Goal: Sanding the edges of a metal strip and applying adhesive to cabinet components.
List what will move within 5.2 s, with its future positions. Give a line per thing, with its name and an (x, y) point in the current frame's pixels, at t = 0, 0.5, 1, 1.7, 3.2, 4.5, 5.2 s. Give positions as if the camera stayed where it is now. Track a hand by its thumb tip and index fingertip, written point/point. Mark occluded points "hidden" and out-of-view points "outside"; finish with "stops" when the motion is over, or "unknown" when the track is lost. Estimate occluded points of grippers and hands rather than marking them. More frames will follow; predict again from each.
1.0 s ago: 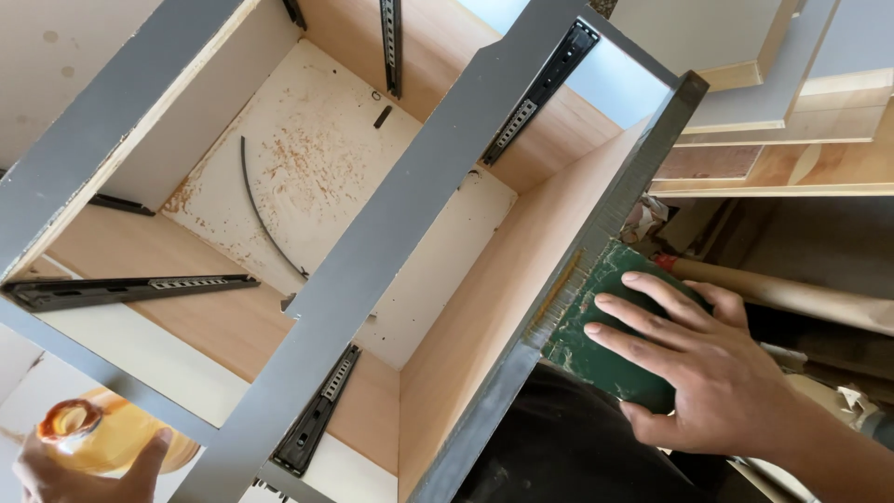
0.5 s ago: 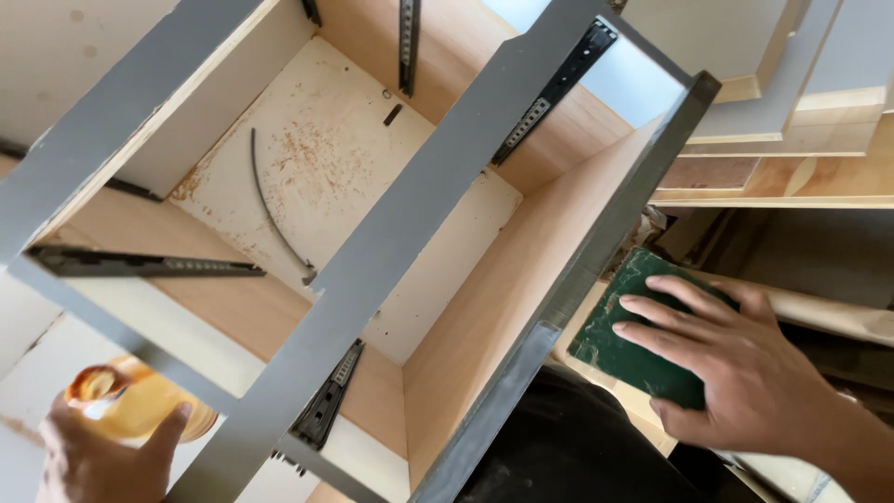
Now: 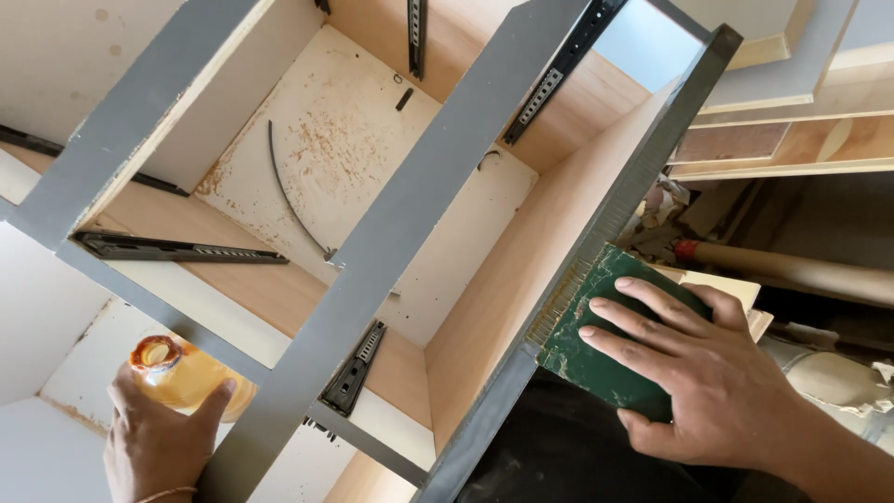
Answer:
green plastic scraper: (622, 333) (622, 354) (578, 413) (524, 453) outside outside outside
plastic bottle of amber adhesive: (189, 380) (195, 368) (202, 361) (198, 354) hidden hidden hidden
left hand: (229, 386)/(133, 367) (236, 380)/(145, 354) (244, 379)/(157, 353) (240, 378)/(155, 355) outside unknown
right hand: (616, 407)/(587, 325) (622, 430)/(595, 354) (571, 491)/(538, 403) outside/(502, 451) outside outside outside

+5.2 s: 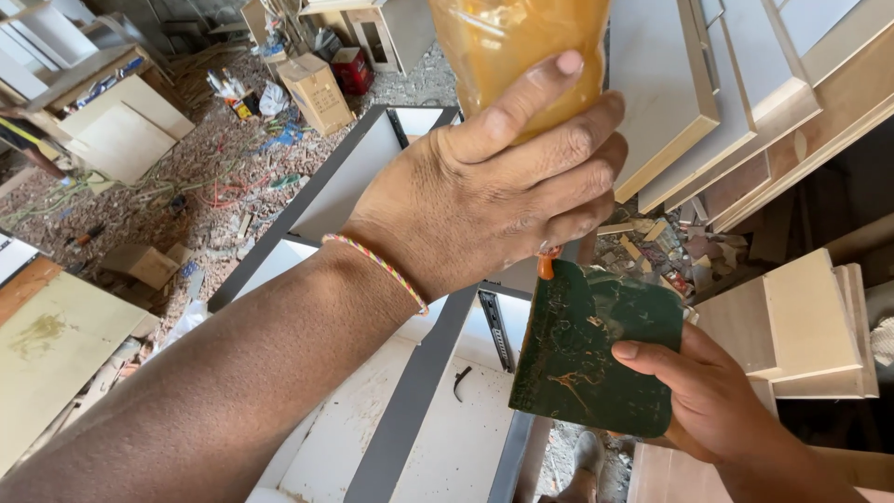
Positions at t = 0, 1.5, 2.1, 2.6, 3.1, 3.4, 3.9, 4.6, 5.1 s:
green plastic scraper: (598, 348) (687, 201) (617, 260) (583, 309) (591, 299) (585, 296) (582, 290) (591, 314) (575, 330)
plastic bottle of amber adhesive: (524, 70) (425, 294) (388, 356) (391, 347) stops
left hand: (536, 170)/(585, 173) (467, 302)/(459, 238) (411, 363)/(361, 342) (415, 356)/(363, 337) stops
right hand: (631, 344)/(610, 327) (727, 222)/(693, 207) (663, 233)/(608, 241) (612, 354)/(569, 310) (619, 335)/(572, 302) (616, 336)/(570, 302) (617, 324)/(569, 293) (622, 359)/(573, 321) (611, 378)/(564, 337)

